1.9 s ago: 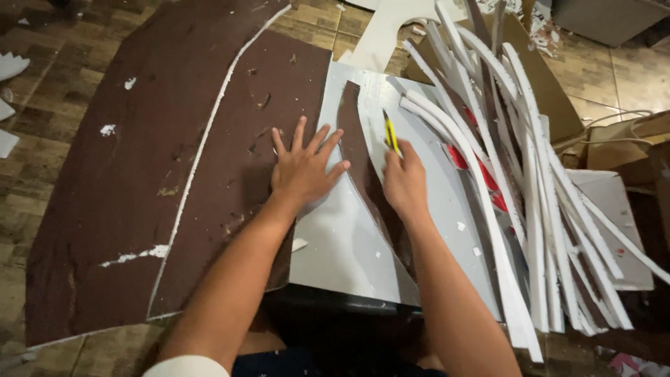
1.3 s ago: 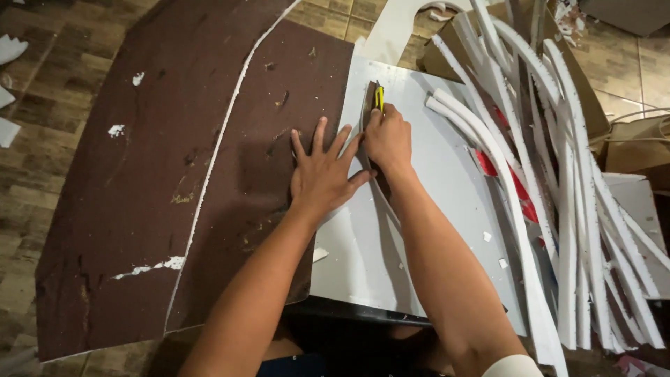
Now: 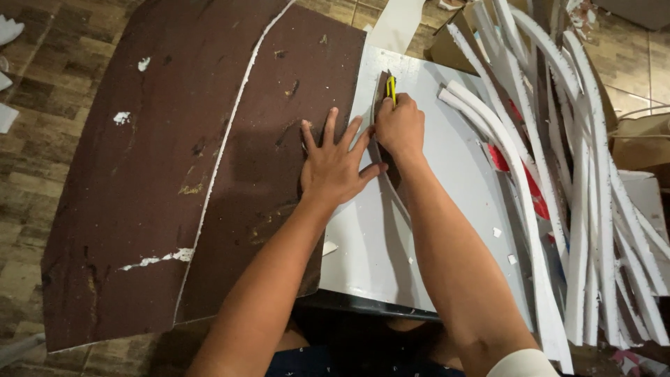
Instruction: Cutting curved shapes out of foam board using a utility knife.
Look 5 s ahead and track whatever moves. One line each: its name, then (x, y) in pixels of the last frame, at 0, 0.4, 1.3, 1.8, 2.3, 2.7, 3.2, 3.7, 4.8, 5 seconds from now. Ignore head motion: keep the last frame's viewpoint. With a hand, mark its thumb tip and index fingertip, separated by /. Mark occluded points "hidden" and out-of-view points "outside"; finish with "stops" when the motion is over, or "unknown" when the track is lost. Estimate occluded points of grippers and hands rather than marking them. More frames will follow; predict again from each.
yellow utility knife: (392, 89) (390, 88) (390, 92) (388, 104) (388, 120) (390, 137) (388, 132) (388, 131) (402, 179) (405, 186)
curved brown foam board piece: (393, 176) (392, 174) (399, 178) (401, 183) (405, 190) (410, 196) (410, 202) (411, 200) (402, 192) (403, 192)
left hand: (378, 167)/(369, 132) (379, 168)/(370, 130) (385, 164)/(371, 130) (385, 165)/(371, 129) (381, 167)/(371, 128) (386, 168)/(372, 131) (372, 163)/(373, 119) (353, 138)/(386, 114) stops
right hand: (388, 102)/(389, 104) (390, 100)/(390, 105) (392, 106)/(395, 115) (394, 121)/(396, 129) (393, 138)/(396, 142) (398, 152)/(399, 154) (389, 150)/(396, 152) (395, 145)/(400, 153) (417, 191)/(425, 206) (417, 198)/(427, 213)

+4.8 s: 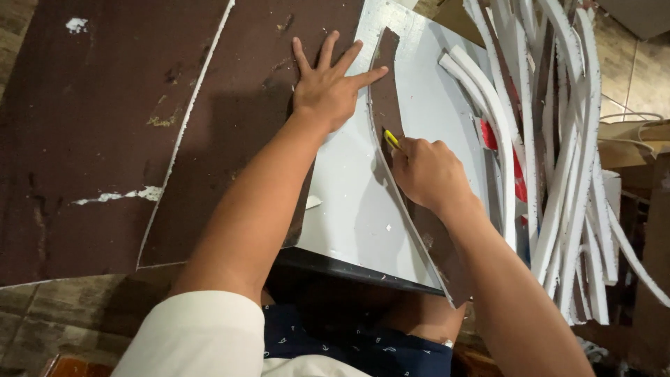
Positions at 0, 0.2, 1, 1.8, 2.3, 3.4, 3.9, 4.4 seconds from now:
yellow utility knife: (392, 139) (394, 148) (395, 146) (385, 143) (395, 180) (427, 271) (434, 291) (469, 236)
curved brown foam board piece: (389, 155) (390, 155) (390, 129) (380, 128) (382, 137) (387, 161) (387, 160) (386, 154)
left hand: (348, 89)/(384, 69) (349, 88)/(385, 70) (371, 85)/(388, 56) (379, 92)/(380, 63) stops
right hand: (405, 153)/(412, 171) (405, 161)/(413, 179) (402, 165)/(408, 170) (398, 156)/(402, 172) (406, 195)/(413, 204) (437, 296)/(439, 284) (444, 317)/(444, 304) (443, 254)/(455, 253)

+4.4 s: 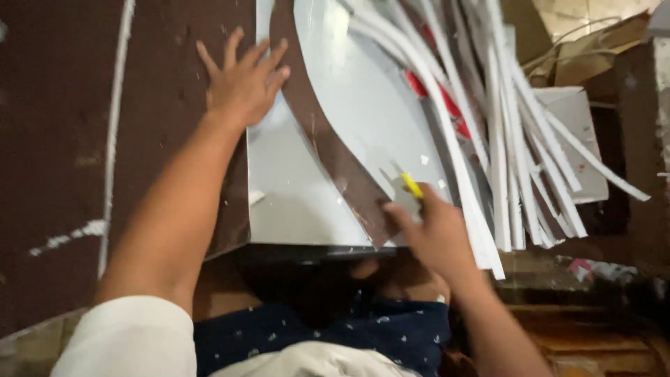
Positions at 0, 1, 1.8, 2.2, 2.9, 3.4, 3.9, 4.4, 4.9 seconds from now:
yellow utility knife: (412, 186) (411, 185) (410, 195) (400, 199) (394, 201) (425, 172) (318, 33) (302, 22) (299, 22)
curved brown foam board piece: (319, 131) (327, 102) (334, 145) (318, 120) (328, 128) (323, 123) (323, 123) (319, 116) (321, 114)
thin brown foam strip: hidden (312, 119) (362, 109) (456, 114) (458, 121) stops
left hand: (286, 70)/(285, 43) (283, 43)/(289, 46) (331, 13)/(325, 25) (443, 55)/(428, 58) (279, 109)/(279, 78) (283, 95)/(283, 61) (301, 114)/(293, 78) (304, 115)/(280, 82) (303, 113)/(280, 79)
right hand: (390, 210)/(407, 207) (388, 194)/(385, 193) (398, 200)/(396, 186) (389, 208)/(398, 193) (366, 247)/(396, 190) (411, 186)/(420, 161) (315, 46)/(315, 55) (299, 32)/(307, 46) (298, 34)/(308, 48)

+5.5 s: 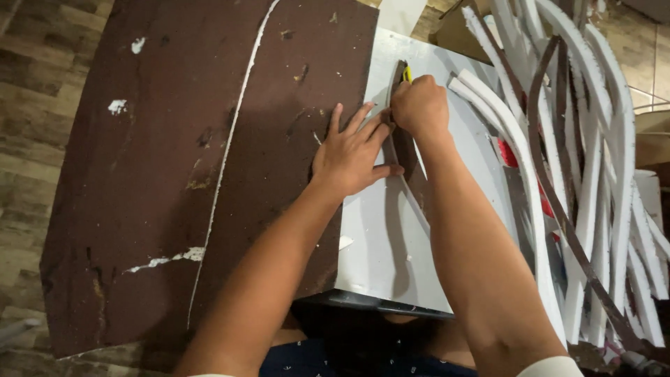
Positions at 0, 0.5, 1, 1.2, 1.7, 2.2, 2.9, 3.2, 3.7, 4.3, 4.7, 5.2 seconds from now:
yellow utility knife: (407, 74) (405, 84) (403, 95) (402, 103) (403, 121) (407, 143) (408, 139) (411, 143) (420, 168) (426, 183) (417, 163) (428, 189)
curved brown foam board piece: (411, 170) (414, 171) (416, 177) (418, 179) (418, 183) (422, 191) (421, 189) (420, 192) (416, 183) (416, 176) (411, 164) (414, 175)
left hand: (393, 170)/(387, 130) (398, 169)/(385, 127) (397, 169)/(384, 130) (397, 170)/(385, 130) (397, 170)/(387, 128) (401, 172)/(387, 130) (395, 158)/(399, 117) (392, 156)/(398, 117) (395, 156)/(399, 117) (396, 155)/(406, 116) (391, 149)/(404, 125) (389, 149)/(406, 127)
right hand: (409, 93)/(413, 103) (404, 100)/(410, 113) (410, 113)/(412, 125) (408, 119)/(412, 133) (411, 134)/(412, 145) (416, 159)/(419, 163) (421, 150)/(429, 172) (420, 151)/(436, 175) (434, 178)/(446, 201) (436, 191)/(448, 212) (427, 174)/(440, 197) (439, 200)/(453, 221)

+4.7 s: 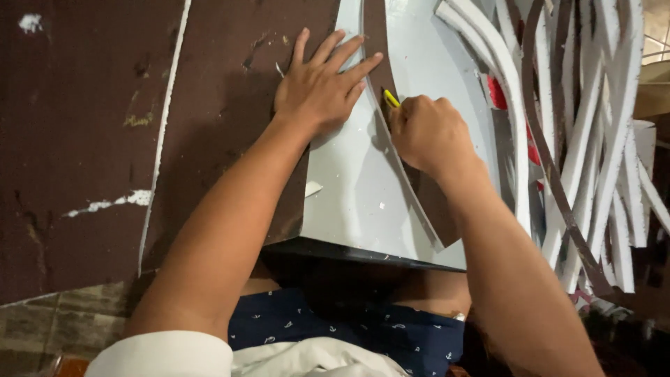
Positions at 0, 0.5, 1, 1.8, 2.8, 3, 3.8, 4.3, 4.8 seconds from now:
yellow utility knife: (390, 98) (401, 128) (418, 164) (424, 173) (454, 240) (461, 256) (490, 229) (458, 202) (473, 212)
curved brown foam board piece: (388, 105) (392, 118) (396, 126) (399, 129) (401, 136) (400, 136) (400, 123) (409, 99) (415, 96)
left hand: (363, 83)/(379, 54) (361, 83)/(381, 57) (362, 85)/(381, 58) (365, 86)/(385, 64) (366, 88)/(385, 64) (366, 88)/(386, 65) (366, 86)/(376, 39) (387, 47)/(366, 35) (402, 68)/(395, 66)
right hand: (402, 112)/(415, 138) (413, 141)/(428, 165) (427, 178)/(445, 197) (431, 183)/(449, 200) (460, 258)/(476, 270) (466, 272)/(482, 284) (477, 248)/(493, 257) (416, 224)/(451, 228) (438, 217)/(456, 230)

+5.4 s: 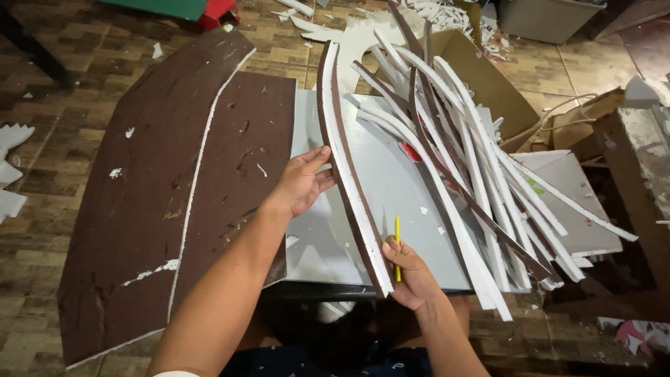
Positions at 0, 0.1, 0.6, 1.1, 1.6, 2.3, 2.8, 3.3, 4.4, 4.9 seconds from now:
yellow utility knife: (398, 246) (396, 246) (409, 233) (421, 239) (436, 230) (556, 324) (397, 253) (390, 233) (341, 138) (346, 145)
curved brown foam board piece: (351, 173) (350, 170) (347, 180) (365, 165) (331, 196) (331, 196) (339, 208) (344, 189) (341, 167) (341, 182)
thin brown foam strip: (337, 176) (337, 174) (333, 182) (308, 176) (386, 164) (453, 167) (457, 171) stops
left hand: (330, 148)/(336, 148) (328, 149)/(332, 149) (318, 153)/(324, 155) (292, 135)/(304, 142) (378, 124)/(384, 135) (456, 145)/(430, 134) (325, 150)/(329, 137) (308, 170)/(307, 150) (329, 167)/(327, 146) (328, 163)/(325, 148)
right hand: (381, 241)/(395, 251) (380, 246)/(396, 253) (386, 244)/(407, 255) (393, 249)/(414, 260) (416, 240)/(422, 242) (524, 303)/(531, 296) (370, 275)/(395, 252) (367, 251)/(391, 251) (346, 153)/(347, 148) (348, 158)/(344, 160)

